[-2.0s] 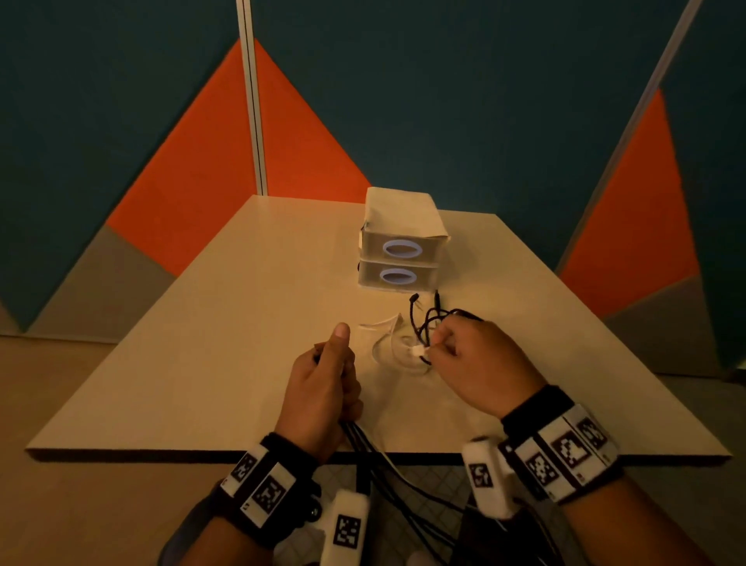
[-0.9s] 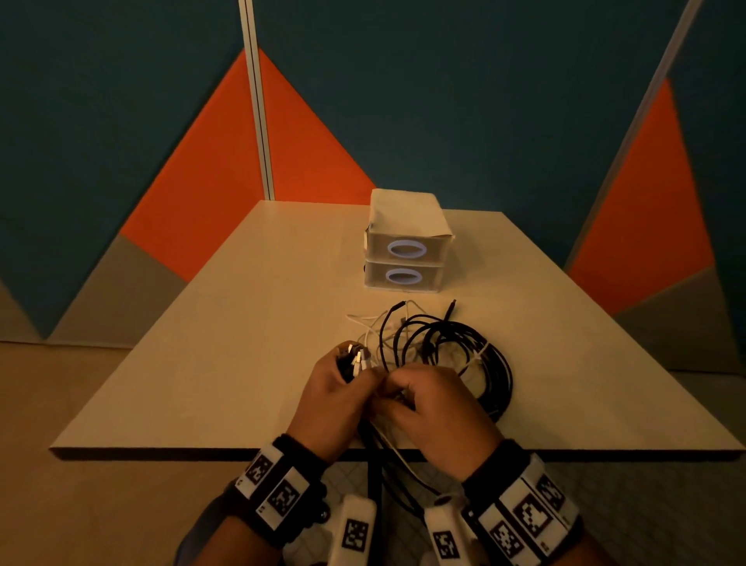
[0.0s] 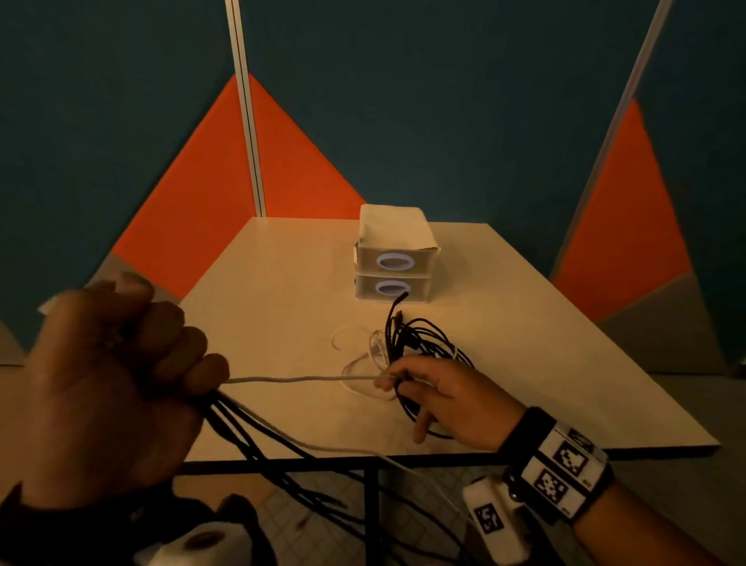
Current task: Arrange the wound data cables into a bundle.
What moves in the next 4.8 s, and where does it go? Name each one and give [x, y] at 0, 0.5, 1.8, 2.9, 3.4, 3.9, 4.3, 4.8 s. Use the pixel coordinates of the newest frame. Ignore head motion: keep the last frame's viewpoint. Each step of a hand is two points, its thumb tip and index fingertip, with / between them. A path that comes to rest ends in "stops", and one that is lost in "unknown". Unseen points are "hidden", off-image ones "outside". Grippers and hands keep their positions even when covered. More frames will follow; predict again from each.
bundle of black and white data cables: [224, 414] [317, 469] [329, 429] [320, 434] [304, 429] [304, 428] [289, 420] [292, 420]
coiled black data cable: [425, 350] [417, 381] [426, 384] [405, 331] [392, 349] [391, 355] [401, 350] [406, 356]
white data cable: [350, 377] [393, 391] [386, 340] [386, 287] [388, 293] [392, 295] [391, 318] [405, 306]
left hand: [142, 291]/[134, 342] [358, 357]/[337, 384] [351, 347]/[339, 363] [347, 332]/[342, 356] [325, 326]/[316, 351] [324, 325]/[313, 351] [299, 323]/[288, 342] [300, 320]/[294, 339]
right hand: [403, 385]/[382, 387] [445, 383]/[428, 364] [431, 320]/[428, 327] [432, 230]/[435, 225] [435, 265]/[457, 263] [463, 246]/[447, 259] [456, 294]/[477, 299] [480, 243]/[490, 281]

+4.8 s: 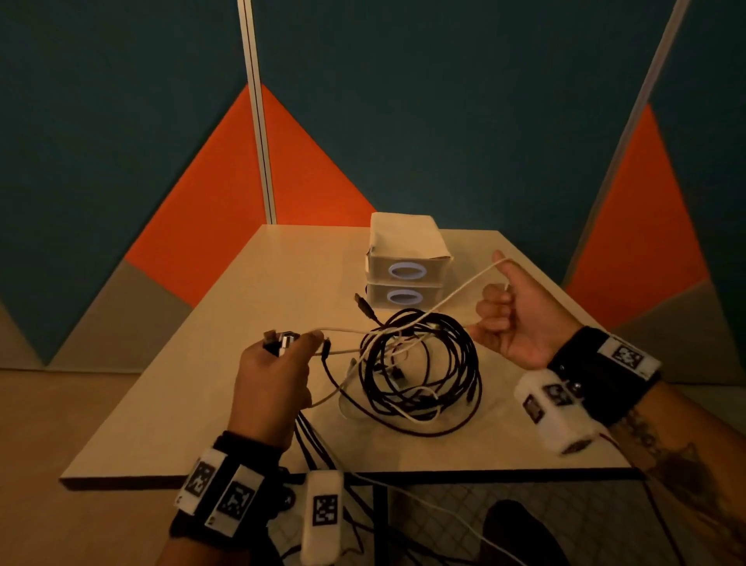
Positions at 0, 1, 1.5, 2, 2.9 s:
bundle of black and white data cables: [305, 434] [307, 436] [287, 448] [258, 465] [232, 368]
coiled black data cable: [420, 368] [348, 378] [375, 352] [362, 366] [392, 372]
white data cable: [420, 317] [501, 355] [279, 337] [356, 410] [317, 293]
left hand: [313, 332]/[307, 351] [330, 318]/[336, 314] unknown
right hand: [496, 254]/[508, 293] [343, 387]/[335, 323] [351, 384]/[353, 399] [367, 365]/[351, 376] [420, 394]/[421, 377]

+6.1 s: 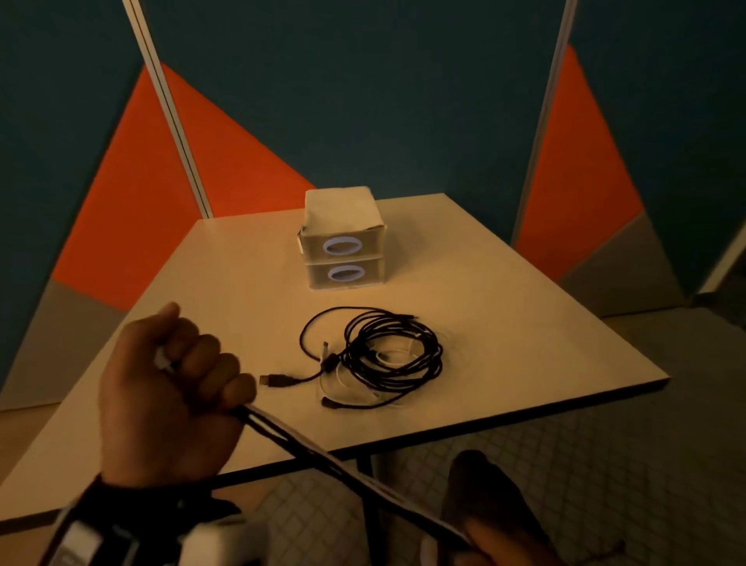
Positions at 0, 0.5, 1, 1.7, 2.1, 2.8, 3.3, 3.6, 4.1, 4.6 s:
bundle of black and white data cables: hidden [280, 427] [282, 446] [266, 446] [276, 442] [261, 436] [281, 407] [292, 390] [310, 362] [89, 422]
coiled black data cable: [387, 352] [387, 352] [387, 352] [386, 333] [364, 355] [360, 364] [367, 333] [368, 333] [350, 319] [331, 323]
thin white data cable: [350, 379] [350, 379] [350, 379] [350, 379] [350, 379] [350, 379] [350, 379] [350, 379] [362, 382] [374, 384]

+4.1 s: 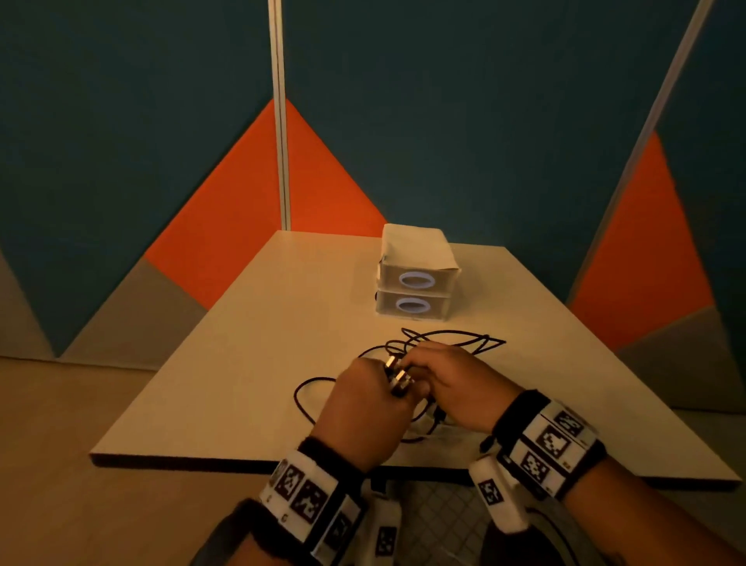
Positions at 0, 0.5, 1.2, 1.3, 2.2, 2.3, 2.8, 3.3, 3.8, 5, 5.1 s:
bundle of black and white data cables: [396, 378] [266, 383] [223, 390] [289, 397] [362, 418] [361, 417] [366, 422] [374, 393] [365, 350] [374, 348] [374, 348]
coiled black data cable: [431, 348] [426, 346] [416, 345] [412, 352] [415, 361] [414, 360] [425, 363] [422, 347] [408, 316] [415, 320] [414, 320]
thin white data cable: [433, 406] [445, 412] [438, 411] [434, 418] [432, 417] [431, 416] [435, 401] [428, 391] [405, 319] stops
left hand: [426, 381]/[398, 401] [335, 315]/[283, 364] [290, 319]/[247, 357] [358, 332]/[302, 362] [387, 342]/[370, 356] [389, 341]/[371, 355] [386, 341]/[375, 354] [388, 325]/[376, 331] [384, 302]/[367, 301] [388, 304]/[373, 303] [389, 303]/[374, 303]
right hand: [415, 376]/[397, 378] [422, 347]/[419, 362] [426, 344]/[415, 349] [418, 348]/[408, 355] [427, 360]/[438, 343] [427, 366]/[435, 340] [452, 347]/[452, 355] [437, 343]/[439, 334] [419, 304]/[416, 290] [435, 305]/[436, 300] [437, 309]/[430, 301]

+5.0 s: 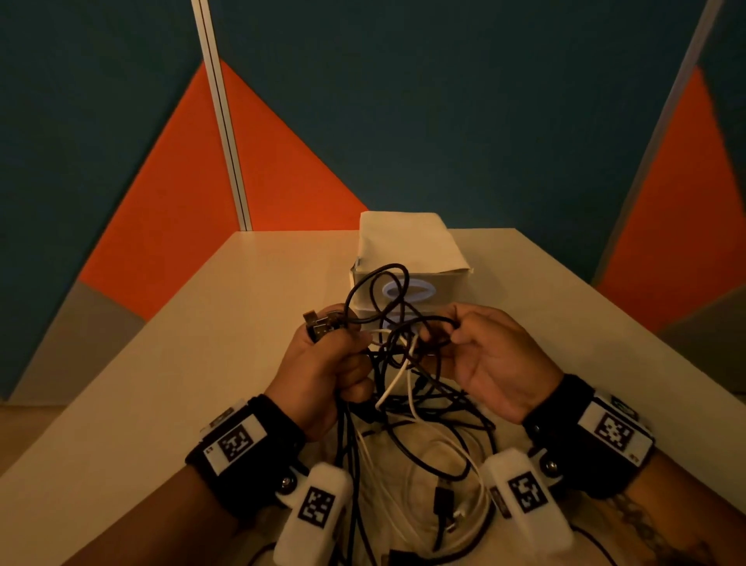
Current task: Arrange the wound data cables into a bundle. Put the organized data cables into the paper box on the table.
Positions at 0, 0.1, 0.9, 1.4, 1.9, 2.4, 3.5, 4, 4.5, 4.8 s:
bundle of black and white data cables: [345, 422] [344, 424] [343, 422] [331, 413] [330, 407] [331, 416] [303, 390] [302, 393] [299, 400] [302, 404]
coiled black data cable: [410, 368] [408, 369] [417, 374] [420, 378] [425, 368] [423, 370] [400, 365] [403, 373] [417, 388] [421, 394]
thin white data cable: [399, 385] [397, 384] [395, 383] [402, 380] [403, 367] [402, 368] [376, 370] [291, 403] [331, 406] [334, 414]
left hand: [365, 340]/[338, 346] [367, 339]/[339, 345] [362, 338]/[338, 343] [329, 313]/[311, 317] [330, 314]/[309, 320] [336, 316]/[321, 322] [292, 294]/[271, 307] [303, 303]/[285, 309] [298, 307]/[287, 314] [297, 307]/[288, 313]
right hand: [442, 334]/[442, 330] [446, 345]/[433, 335] [428, 353]/[429, 331] [432, 355]/[446, 370] [449, 355]/[475, 362] [459, 334]/[459, 344] [496, 306]/[488, 317] [573, 306]/[623, 349] [577, 318]/[589, 342] [592, 269]/[633, 304]

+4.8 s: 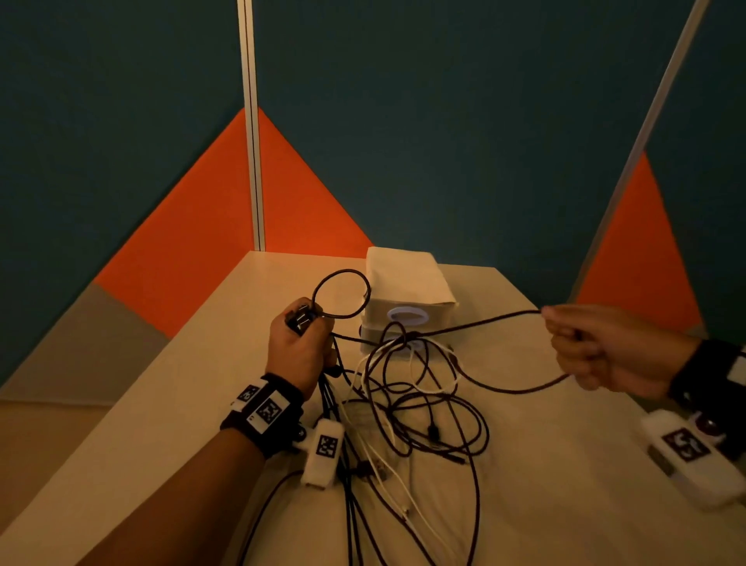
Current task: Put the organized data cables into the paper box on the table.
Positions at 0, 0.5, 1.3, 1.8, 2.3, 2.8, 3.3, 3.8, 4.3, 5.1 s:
bundle of black and white data cables: [326, 397] [333, 399] [334, 405] [338, 407] [345, 408] [345, 411] [343, 408] [349, 412] [350, 416] [349, 422]
coiled black data cable: [420, 391] [422, 413] [414, 407] [413, 411] [401, 402] [420, 407] [414, 403] stops
thin white data cable: [385, 383] [392, 411] [392, 411] [392, 411] [392, 411] [394, 400] [387, 393] [378, 399] [388, 397] [378, 409]
left hand: [325, 322]/[322, 327] [339, 321]/[329, 328] [342, 326]/[338, 332] [346, 329]/[339, 335] [361, 336]/[351, 339] [363, 343]/[356, 342] [358, 344]/[352, 342] [371, 349]/[365, 346] [370, 348]/[362, 348] [378, 352]/[359, 349]
right hand: [538, 312]/[562, 337] [510, 374]/[510, 337] [437, 398]/[432, 386] [426, 401]/[428, 400] [389, 405]/[420, 373] [402, 361]/[397, 358] [430, 330]/[436, 339] [391, 329]/[380, 332] [409, 373]/[383, 364] [402, 334]/[388, 333]

